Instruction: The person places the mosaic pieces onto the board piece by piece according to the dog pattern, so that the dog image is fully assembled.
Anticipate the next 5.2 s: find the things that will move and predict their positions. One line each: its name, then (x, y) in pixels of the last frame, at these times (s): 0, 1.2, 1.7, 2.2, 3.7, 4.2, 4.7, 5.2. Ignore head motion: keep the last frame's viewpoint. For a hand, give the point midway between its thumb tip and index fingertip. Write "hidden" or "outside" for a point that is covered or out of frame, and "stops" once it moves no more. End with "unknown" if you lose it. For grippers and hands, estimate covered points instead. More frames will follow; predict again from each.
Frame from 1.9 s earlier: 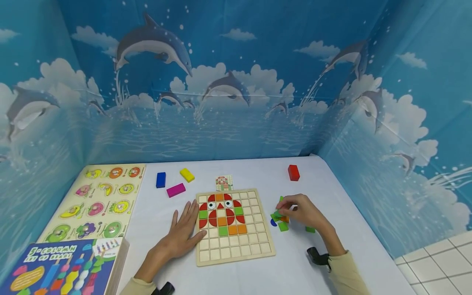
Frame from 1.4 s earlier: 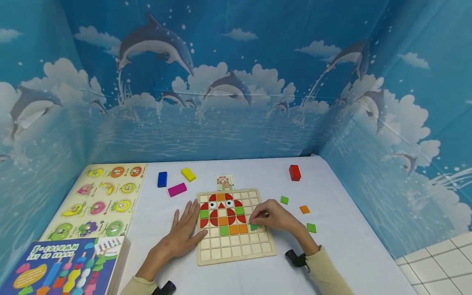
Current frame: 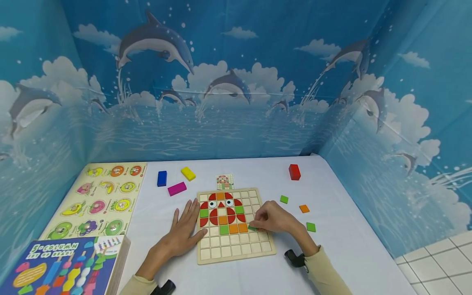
right hand: (260, 228) (258, 229) (259, 228) (291, 204) (281, 221) (278, 220) (273, 222) (269, 223)

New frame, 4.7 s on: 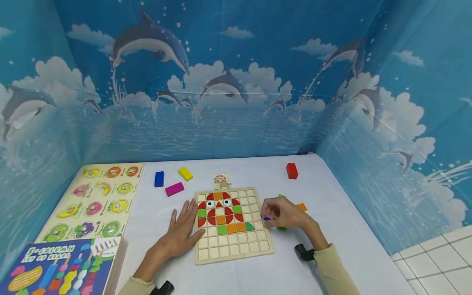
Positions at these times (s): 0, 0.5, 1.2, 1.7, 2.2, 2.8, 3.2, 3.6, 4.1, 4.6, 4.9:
blue semicircle tile: (267, 219) (264, 222) (260, 227) stops
right hand: (270, 222) (267, 222) (262, 224) (266, 226) (264, 226) (268, 224) (267, 225) (267, 224) (281, 204) (289, 199) (289, 199)

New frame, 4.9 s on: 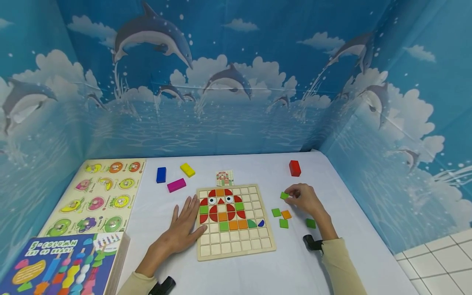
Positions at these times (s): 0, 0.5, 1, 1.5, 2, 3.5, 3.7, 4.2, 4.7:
green square tile: (284, 196) (272, 197) (228, 234) (225, 237) stops
orange square tile: (286, 215) (286, 215) (286, 215) (286, 215) (286, 215) (287, 212) (286, 212) (248, 225) (235, 235)
right hand: (292, 197) (281, 196) (237, 230) (232, 234) (232, 236) (294, 214) (292, 212) (257, 223) (241, 234)

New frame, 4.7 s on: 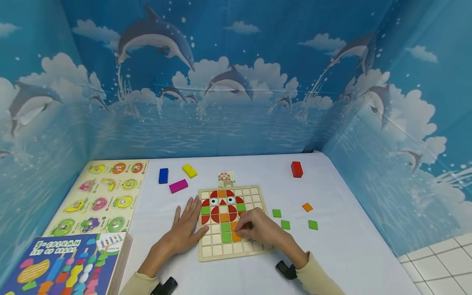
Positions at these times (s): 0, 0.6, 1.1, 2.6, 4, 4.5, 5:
orange square tile: (308, 207) (308, 207) (308, 207) (306, 206) (248, 236) stops
right hand: (243, 235) (242, 236) (254, 218) (315, 209) (255, 234) (252, 235) (260, 224)

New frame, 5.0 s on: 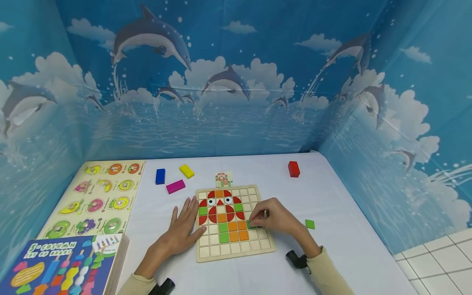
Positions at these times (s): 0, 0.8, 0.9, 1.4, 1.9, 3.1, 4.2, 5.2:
green square tile: (274, 213) (274, 213) (275, 213) (275, 212) (272, 214) (253, 234) stops
right hand: (257, 223) (283, 214) (284, 214) (284, 214) (281, 212) (260, 231) (276, 221) (292, 224)

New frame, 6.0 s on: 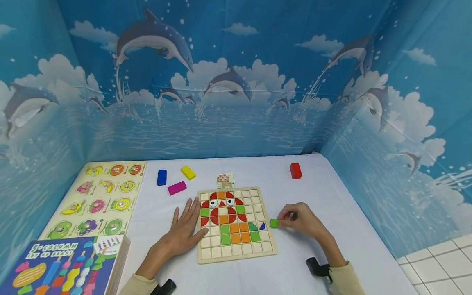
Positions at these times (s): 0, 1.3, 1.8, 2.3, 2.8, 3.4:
green square tile: (274, 223) (226, 251) stops
right hand: (284, 223) (234, 250) (244, 243) (291, 223) (314, 227) (322, 229)

